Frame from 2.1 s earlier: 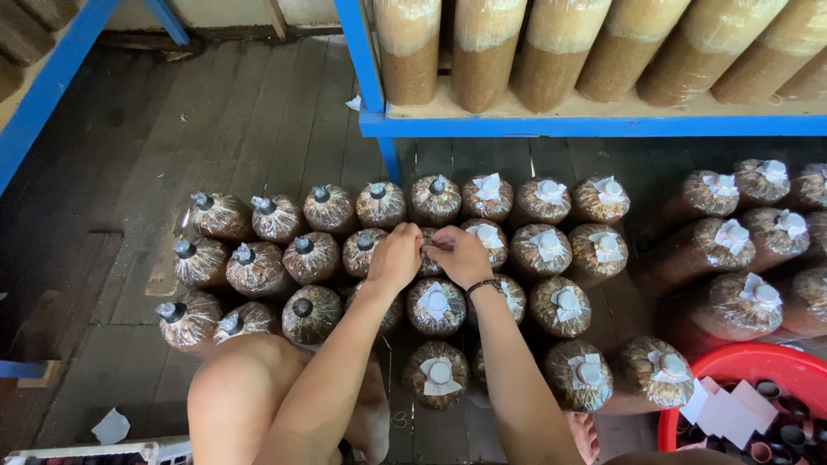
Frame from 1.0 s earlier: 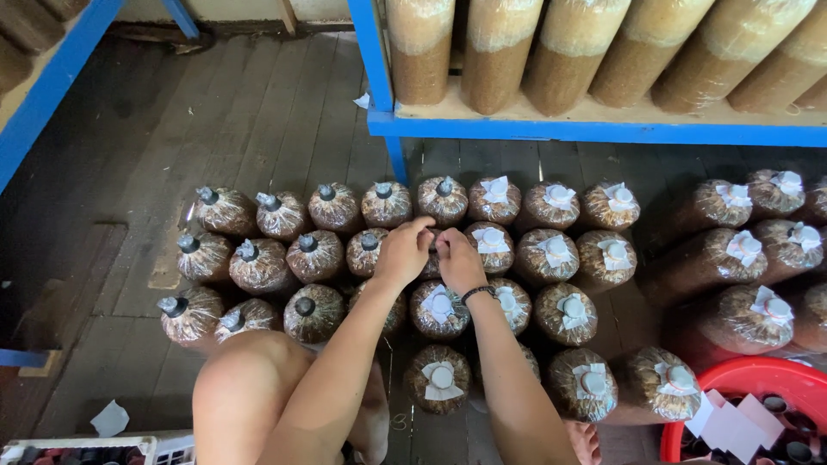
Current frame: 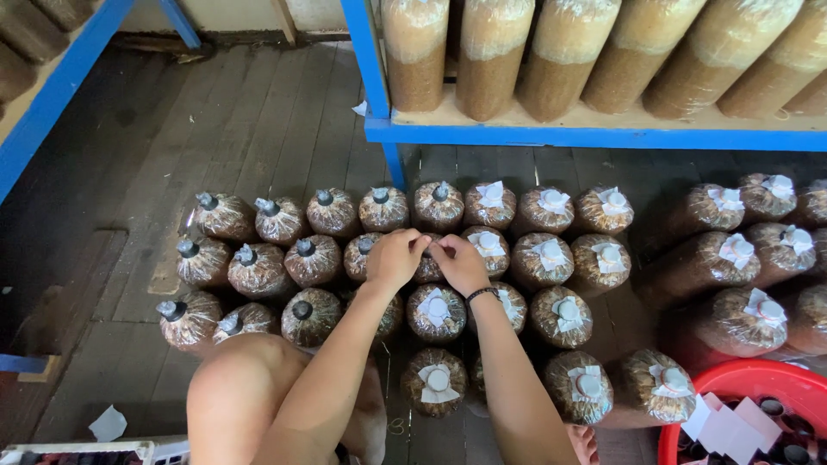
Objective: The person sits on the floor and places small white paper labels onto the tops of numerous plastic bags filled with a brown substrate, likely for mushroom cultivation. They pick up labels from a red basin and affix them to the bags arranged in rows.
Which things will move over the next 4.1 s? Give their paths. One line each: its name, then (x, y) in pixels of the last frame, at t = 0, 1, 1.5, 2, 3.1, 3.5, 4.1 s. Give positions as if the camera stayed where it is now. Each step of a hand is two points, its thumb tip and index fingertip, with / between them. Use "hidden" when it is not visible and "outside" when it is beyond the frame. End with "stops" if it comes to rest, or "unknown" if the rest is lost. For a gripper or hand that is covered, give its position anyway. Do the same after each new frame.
left hand: (427, 241)/(423, 246) (423, 243)/(422, 248) (427, 251)/(425, 251) (418, 235)/(421, 230) (427, 251)/(427, 251) (427, 251)/(433, 231) (419, 239)/(414, 231)

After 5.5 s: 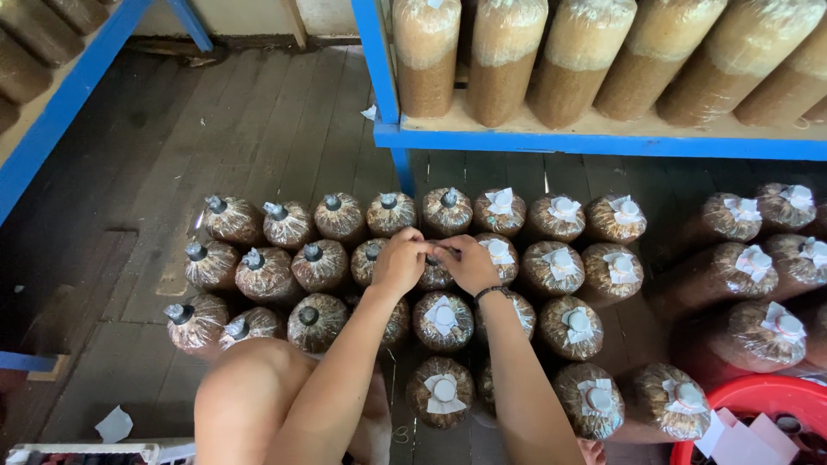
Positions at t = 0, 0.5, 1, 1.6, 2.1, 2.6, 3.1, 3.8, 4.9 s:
left hand: (421, 252)/(432, 258) (433, 262)/(428, 264) (434, 257)/(432, 259) (423, 254)/(445, 245) (429, 257)/(447, 243) (424, 257)/(434, 249) (416, 254)/(434, 259) (430, 248)/(438, 250) (433, 263)/(429, 261)
right hand: (436, 250)/(441, 246) (440, 243)/(438, 247) (444, 246)/(438, 249) (444, 244)/(440, 243) (446, 245)/(442, 245) (441, 245)/(442, 244) (439, 268)/(439, 257) (436, 263)/(436, 262) (436, 258)/(437, 253)

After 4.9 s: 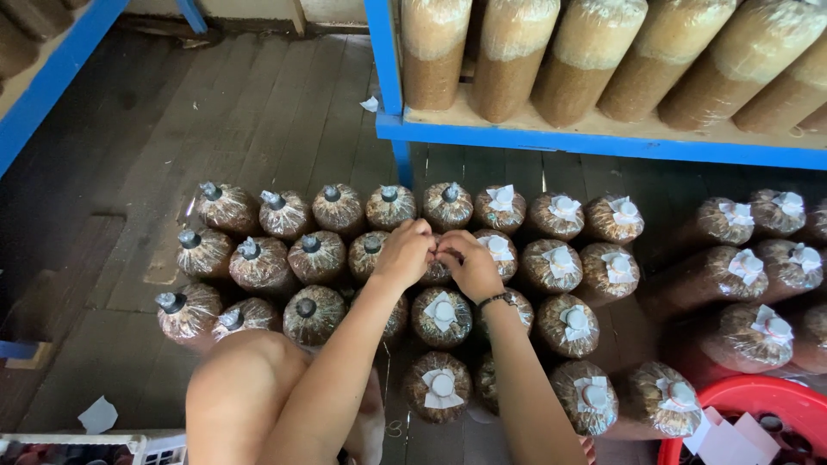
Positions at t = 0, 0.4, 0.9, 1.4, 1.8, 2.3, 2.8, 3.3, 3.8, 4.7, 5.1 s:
left hand: (433, 259)/(429, 256) (430, 252)/(428, 257) (422, 250)/(422, 252) (424, 249)/(426, 250) (426, 253)/(425, 259) (427, 252)/(430, 249) (426, 254)/(426, 258) (430, 251)/(426, 256) (430, 248)/(431, 251) (432, 264)/(435, 259) (437, 241)/(435, 237)
right hand: (438, 254)/(439, 249) (439, 244)/(440, 246) (431, 245)/(432, 244) (438, 250)/(439, 248) (441, 250)/(440, 249) (440, 250)/(442, 250) (431, 246)/(436, 244) (448, 250)/(440, 247) (444, 248)/(444, 248) (442, 237)/(446, 243) (436, 234)/(444, 246)

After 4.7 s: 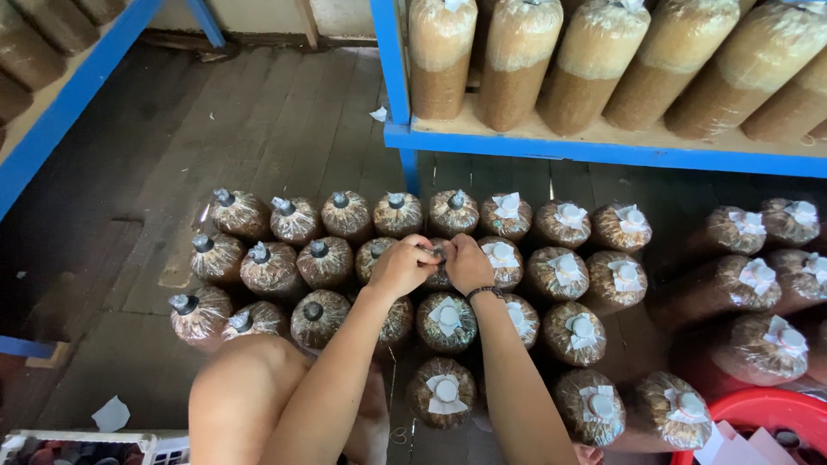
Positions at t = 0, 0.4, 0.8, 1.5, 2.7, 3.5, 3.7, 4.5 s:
left hand: (436, 269)/(438, 265) (441, 246)/(439, 243) (443, 250)/(439, 250) (441, 242)/(436, 245) (442, 241)/(439, 242) (443, 265)/(440, 253) (442, 261)/(438, 256) (438, 257)/(435, 263)
right hand: (446, 243)/(451, 249) (440, 240)/(448, 252) (440, 241)/(450, 258) (444, 258)/(447, 269) (449, 253)/(449, 266) (449, 249)/(449, 253) (450, 249)/(446, 255) (451, 246)/(453, 251)

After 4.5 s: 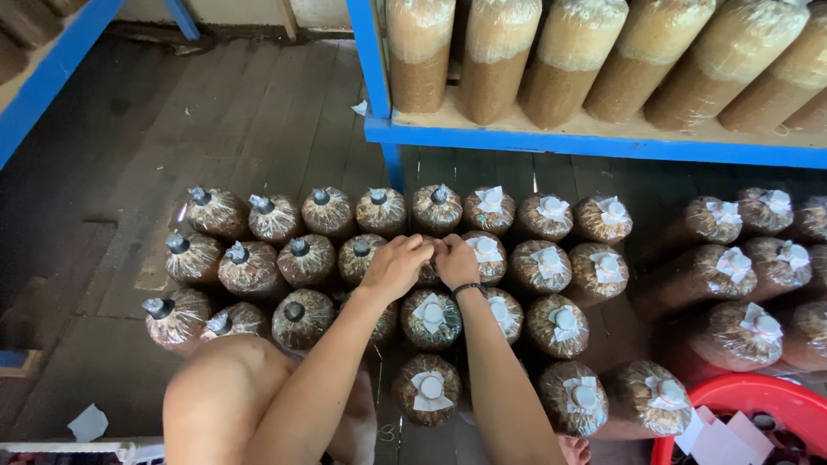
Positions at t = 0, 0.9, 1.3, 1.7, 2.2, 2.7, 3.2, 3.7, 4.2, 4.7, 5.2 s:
left hand: (424, 253)/(421, 260) (420, 256)/(418, 250) (417, 257)/(423, 256) (416, 258)/(421, 260) (418, 251)/(416, 254) (417, 250)/(414, 254) (411, 249)/(413, 250) (429, 257)/(427, 255) (420, 251)/(427, 241) (420, 255)/(429, 248) (417, 251)/(422, 256)
right hand: (437, 243)/(439, 247) (424, 256)/(425, 262) (429, 254)/(428, 260) (423, 248)/(423, 264) (436, 257)/(429, 263) (433, 250)/(428, 244) (426, 255)/(426, 255) (428, 251)/(430, 250) (432, 241)/(429, 251) (420, 264)/(424, 258) (434, 258)/(429, 254)

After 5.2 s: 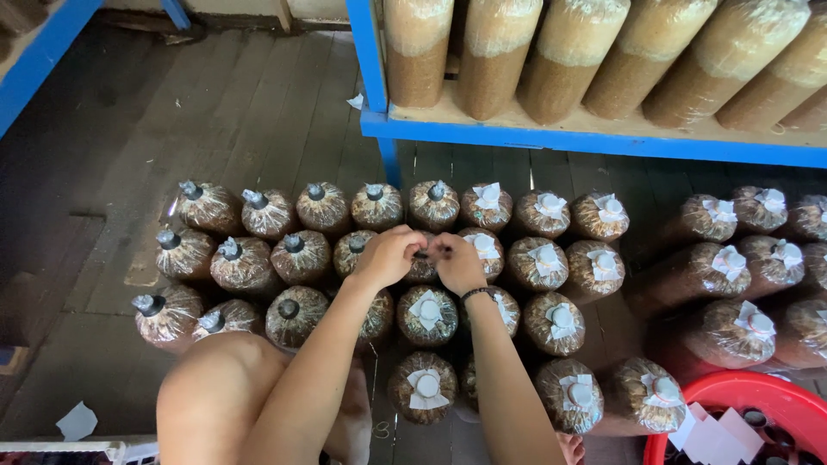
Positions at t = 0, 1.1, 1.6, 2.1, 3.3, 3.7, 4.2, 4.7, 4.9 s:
left hand: (415, 248)/(420, 253) (412, 251)/(421, 247) (416, 250)/(421, 247) (416, 256)/(422, 248) (428, 238)/(416, 225) (427, 235)/(416, 241) (414, 224)/(408, 231) (425, 241)/(421, 240) (424, 235)/(417, 242)

